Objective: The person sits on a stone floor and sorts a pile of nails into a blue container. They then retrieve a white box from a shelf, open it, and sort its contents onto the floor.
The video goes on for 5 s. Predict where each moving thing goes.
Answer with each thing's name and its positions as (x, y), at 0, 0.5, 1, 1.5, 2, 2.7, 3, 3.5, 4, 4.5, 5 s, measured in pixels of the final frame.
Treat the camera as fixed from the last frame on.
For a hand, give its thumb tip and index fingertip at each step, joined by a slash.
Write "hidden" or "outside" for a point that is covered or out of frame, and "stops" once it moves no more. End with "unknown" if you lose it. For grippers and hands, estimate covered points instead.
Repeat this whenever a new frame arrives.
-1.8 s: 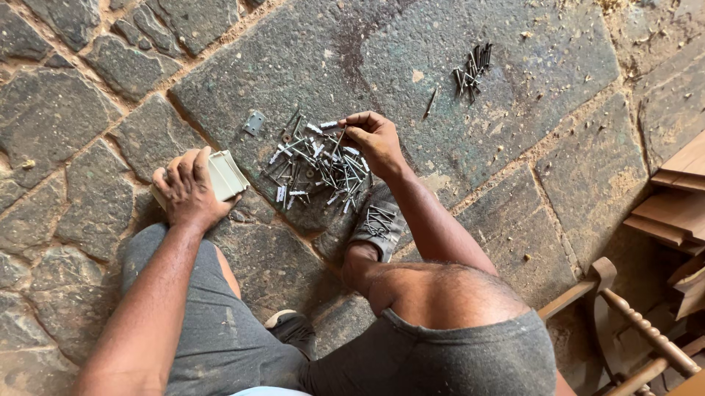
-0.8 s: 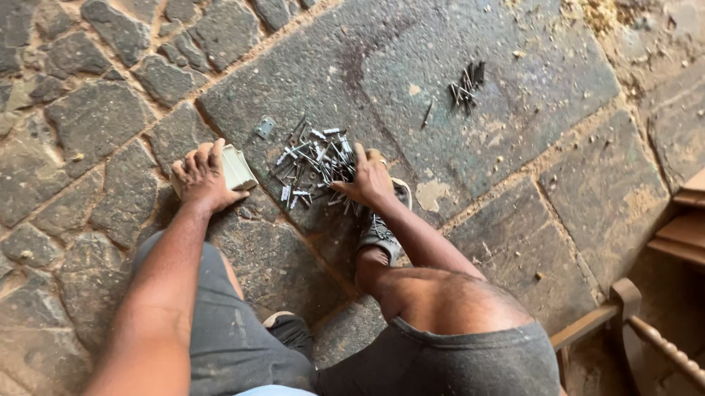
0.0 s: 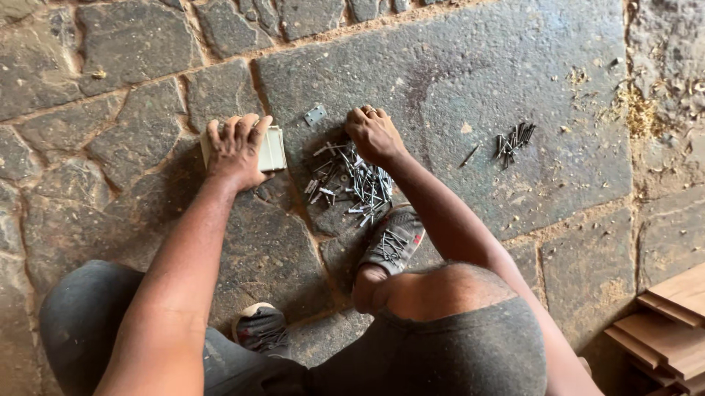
cream plastic container: (262, 148) (262, 148) (258, 145) (255, 146) (251, 145) (251, 146) (254, 145) (256, 144) (267, 146) (325, 161) (360, 168)
dark screw: hidden hidden (400, 169) hidden hidden (492, 147) stops
handful of nails and wall plugs: hidden hidden hidden hidden hidden hidden hidden (367, 179) (368, 176) (393, 172) (385, 174)
left hand: (267, 186)/(265, 114) (270, 185)/(265, 113) (266, 182)/(262, 110) (266, 183)/(259, 109) (264, 184)/(258, 108) (264, 182)/(257, 108) (264, 185)/(258, 108) (267, 182)/(260, 106) (270, 163)/(267, 114) (327, 169)/(326, 137) (370, 178)/(359, 141)
right hand: (350, 123)/(348, 128) (388, 144)/(383, 141) (405, 165)/(399, 153) (382, 164)/(384, 160) (429, 157)/(428, 155) (486, 178)/(493, 171) (415, 159)/(416, 149) (357, 180)/(384, 152) (361, 174)/(378, 155) (389, 177)/(392, 162) (383, 189)/(384, 182)

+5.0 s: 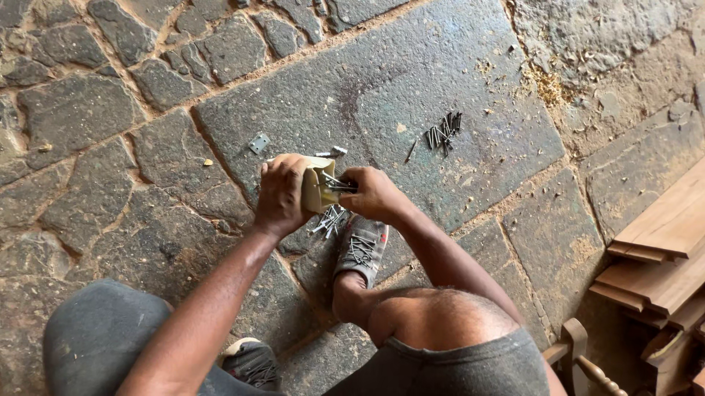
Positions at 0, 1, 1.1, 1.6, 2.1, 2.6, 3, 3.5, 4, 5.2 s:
cream plastic container: (314, 184) (267, 186) (254, 189) (203, 205) (214, 196) (232, 198) (243, 197) (248, 194) (242, 192) (249, 198)
silver nail: hidden hidden hidden hidden hidden hidden hidden (361, 165) (407, 149) (407, 149)
left hand: (326, 191)/(305, 158) (298, 206)/(248, 159) (289, 207)/(233, 164) (245, 214)/(175, 186) (258, 210)/(188, 180) (269, 212)/(207, 177) (278, 211)/(225, 175) (282, 211)/(228, 172) (277, 209)/(220, 176) (282, 213)/(229, 175)
right hand: (338, 197)/(339, 191) (354, 150)/(348, 135) (346, 158)/(344, 132) (273, 226)/(278, 174) (296, 194)/(293, 186) (325, 167)/(323, 158) (343, 168)/(332, 174) (363, 168)/(354, 168) (366, 176)/(363, 177) (353, 200)/(358, 199)

